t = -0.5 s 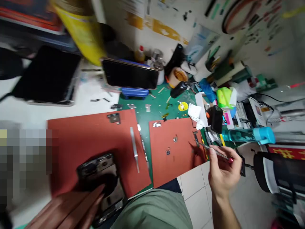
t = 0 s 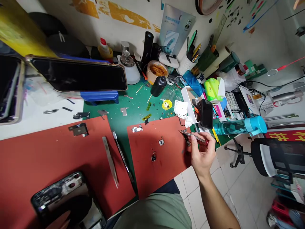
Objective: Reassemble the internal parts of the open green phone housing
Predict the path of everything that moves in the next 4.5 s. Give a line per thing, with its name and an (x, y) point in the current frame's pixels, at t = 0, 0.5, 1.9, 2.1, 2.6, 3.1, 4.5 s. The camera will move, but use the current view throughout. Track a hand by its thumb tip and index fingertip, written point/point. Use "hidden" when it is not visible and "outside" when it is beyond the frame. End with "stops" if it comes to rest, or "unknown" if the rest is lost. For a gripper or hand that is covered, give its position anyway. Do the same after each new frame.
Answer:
silver precision screwdriver with red cap: (195, 137) (175, 163) (91, 228) (94, 226) outside outside (78, 208)
open green phone housing: hidden hidden outside outside outside outside (58, 218)
right hand: (192, 138)/(199, 134) (174, 159)/(183, 153) (84, 225)/(98, 212) (88, 223)/(102, 209) (90, 225)/(85, 222) (89, 227)/(86, 216) (91, 200)/(58, 206)

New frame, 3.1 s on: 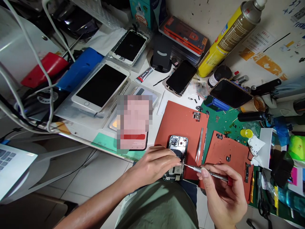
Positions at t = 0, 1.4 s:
silver precision screwdriver with red cap: (208, 173) (203, 158)
left hand: (177, 164)/(182, 162) (182, 168)/(179, 160)
right hand: (202, 172)/(215, 167) (198, 158)/(204, 150)

